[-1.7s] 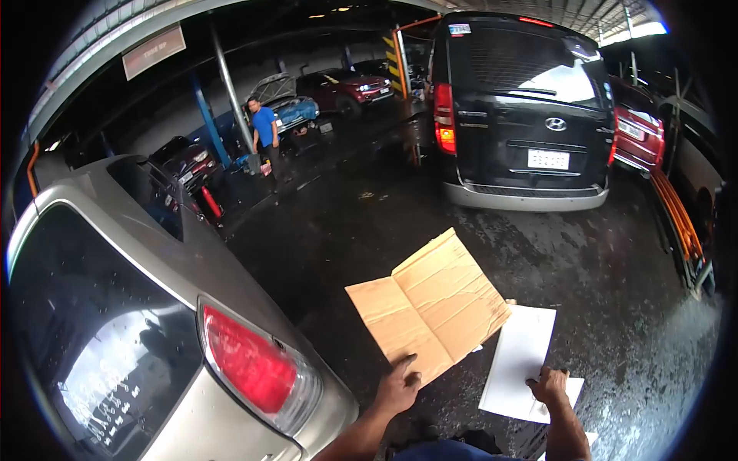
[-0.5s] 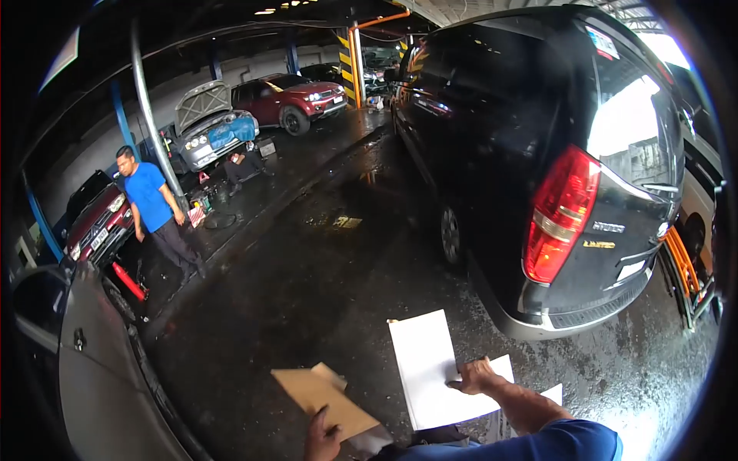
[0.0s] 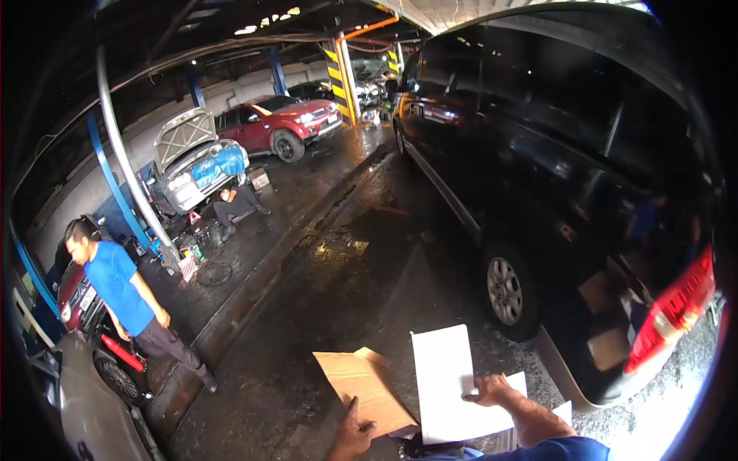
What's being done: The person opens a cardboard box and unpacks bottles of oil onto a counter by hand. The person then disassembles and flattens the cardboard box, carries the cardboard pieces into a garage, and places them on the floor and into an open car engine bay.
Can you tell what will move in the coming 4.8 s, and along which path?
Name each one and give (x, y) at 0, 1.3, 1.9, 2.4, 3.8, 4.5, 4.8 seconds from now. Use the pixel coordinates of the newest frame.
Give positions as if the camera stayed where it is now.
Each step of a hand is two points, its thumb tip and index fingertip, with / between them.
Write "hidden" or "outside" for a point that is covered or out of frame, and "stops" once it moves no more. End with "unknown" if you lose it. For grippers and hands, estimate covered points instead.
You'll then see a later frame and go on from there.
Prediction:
small flat cardboard sheet: (364, 392) (282, 210) (291, 197) (310, 157) (331, 121) (356, 110) (367, 109)
large flattened white oil box: (457, 386) (330, 186) (331, 160) (346, 146) (347, 121) (361, 111) (374, 109)
left hand: (377, 422)/(360, 399) (279, 209)/(278, 211) (291, 193)/(292, 194) (308, 157)/(308, 160) (324, 119)/(325, 122) (364, 109)/(362, 110) (374, 109)/(373, 109)
right hand: (463, 397)/(473, 383) (331, 183)/(338, 183) (334, 156)/(338, 157) (346, 144)/(349, 145) (346, 121)/(349, 122) (360, 111)/(363, 111) (371, 108)/(372, 108)

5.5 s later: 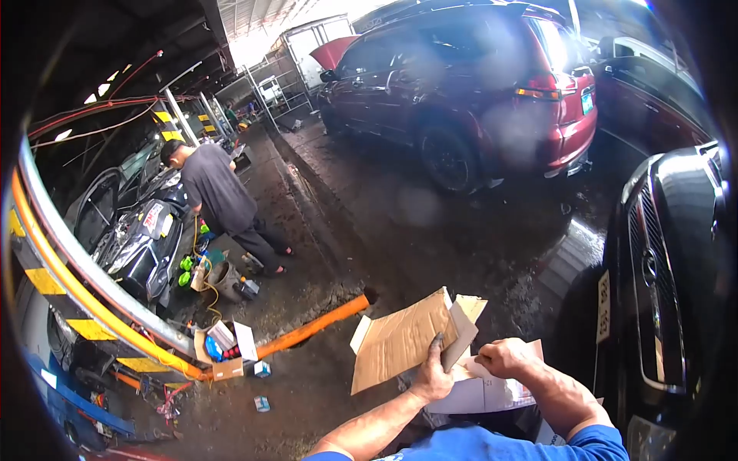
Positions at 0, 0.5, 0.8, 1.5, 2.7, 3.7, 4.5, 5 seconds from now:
small flat cardboard sheet: (398, 341) (393, 181) (341, 183) (350, 150) (303, 146) (282, 129) (282, 129) (289, 107)
large flattened white oil box: (470, 375) (456, 202) (403, 170) (361, 120) (324, 114) (297, 108) (299, 100) (313, 93)
left hand: (454, 362)/(440, 330) (424, 194)/(416, 181) (352, 196)/(347, 192) (335, 143)/(331, 150) (292, 145)/(292, 150) (278, 127)/(277, 131) (276, 127)/(277, 130) (286, 109)/(286, 108)
right hand: (482, 358)/(486, 355) (466, 200)/(469, 201) (433, 154)/(437, 154) (388, 112)/(391, 109) (332, 105)/(334, 103) (304, 102)/(306, 101) (305, 95)/(306, 95) (316, 88)/(317, 88)

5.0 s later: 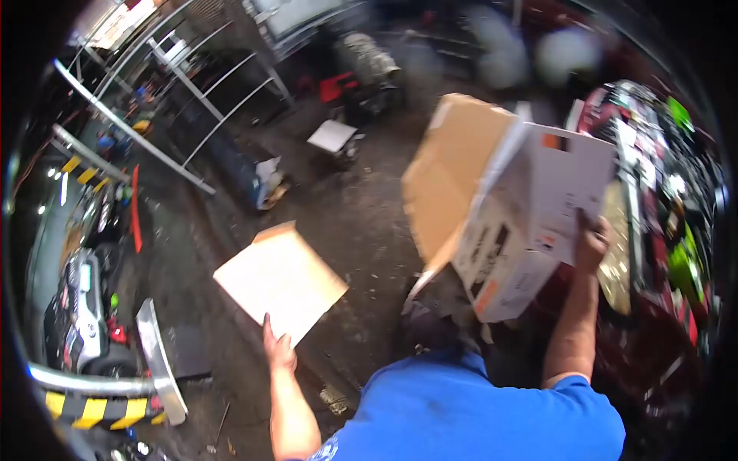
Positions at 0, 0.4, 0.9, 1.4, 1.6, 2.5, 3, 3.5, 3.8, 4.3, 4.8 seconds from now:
small flat cardboard sheet: (280, 282) (304, 182) (417, 106) (464, 112) (491, 155) (501, 174) (515, 167) (510, 173) (519, 157) (522, 164) (522, 164)
large flattened white oil box: (507, 207) (523, 113) (550, 108) (574, 134) (580, 141) (538, 167) (528, 157) (532, 152) (545, 132) (559, 47) (531, 14)
left hand: (287, 339)/(269, 313) (280, 193)/(271, 173) (366, 77)/(375, 74) (448, 54)/(456, 59) (480, 93)/(488, 100) (512, 124)/(512, 126) (526, 119)/(526, 122) (522, 126)/(520, 124) (527, 107)/(524, 106) (552, 23)/(559, 18) (544, 14)/(550, 10)
right hand: (581, 209)/(583, 209) (578, 117)/(583, 123) (591, 109)/(598, 124) (598, 126)/(606, 143) (593, 123)/(605, 139) (533, 30)/(534, 32) (522, 15)/(521, 15) (518, 18)/(517, 18) (538, 38)/(535, 42) (559, 31)/(564, 34) (528, 16)/(539, 2)

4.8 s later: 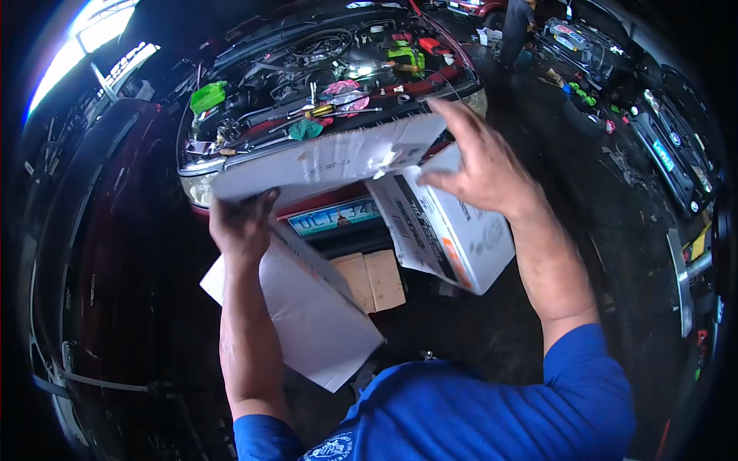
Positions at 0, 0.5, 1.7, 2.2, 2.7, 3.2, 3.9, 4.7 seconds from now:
large flattened white oil box: (352, 190) (261, 309) (220, 373) (196, 368) (201, 338) (195, 330) (192, 272) (187, 288)
left hand: (273, 190)/(248, 174) (262, 373)/(255, 378) (206, 379)/(206, 362) (211, 402)/(196, 398) (208, 376)/(199, 373) (214, 384)/(184, 392) (212, 347)/(205, 335) (243, 365)/(227, 341)
right hand: (422, 168)/(424, 102) (368, 228)/(359, 182) (234, 392)/(223, 388) (278, 404)/(251, 372) (233, 337)/(227, 338) (238, 321)/(229, 318) (250, 292)/(238, 286) (191, 307)/(194, 295)

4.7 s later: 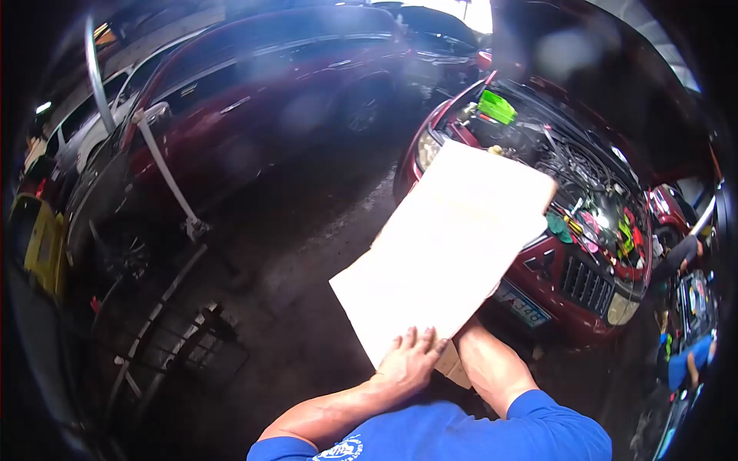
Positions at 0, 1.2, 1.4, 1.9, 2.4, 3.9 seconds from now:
large flattened white oil box: (444, 254) (331, 278) (311, 277) (334, 280) (333, 272) (293, 216)
left hand: (430, 361)/(440, 332) (245, 310)/(250, 295) (218, 318)/(220, 300) (223, 350)/(214, 334) (257, 314)/(254, 300) (244, 240)/(244, 239)
right hand: (428, 268)/(416, 254) (434, 237)/(454, 215) (432, 243)/(440, 241) (453, 226)/(446, 224) (455, 212)/(448, 212) (368, 186)/(372, 191)

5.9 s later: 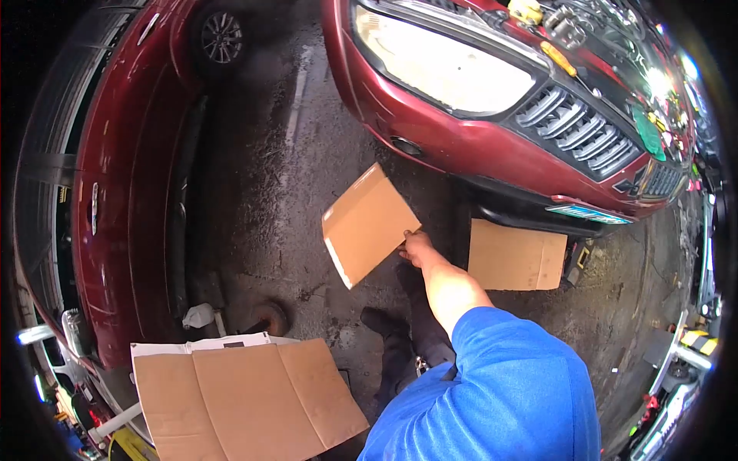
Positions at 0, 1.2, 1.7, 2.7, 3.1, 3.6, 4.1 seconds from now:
large flattened white oil box: hidden (426, 314) (651, 208) hidden hidden hidden hidden

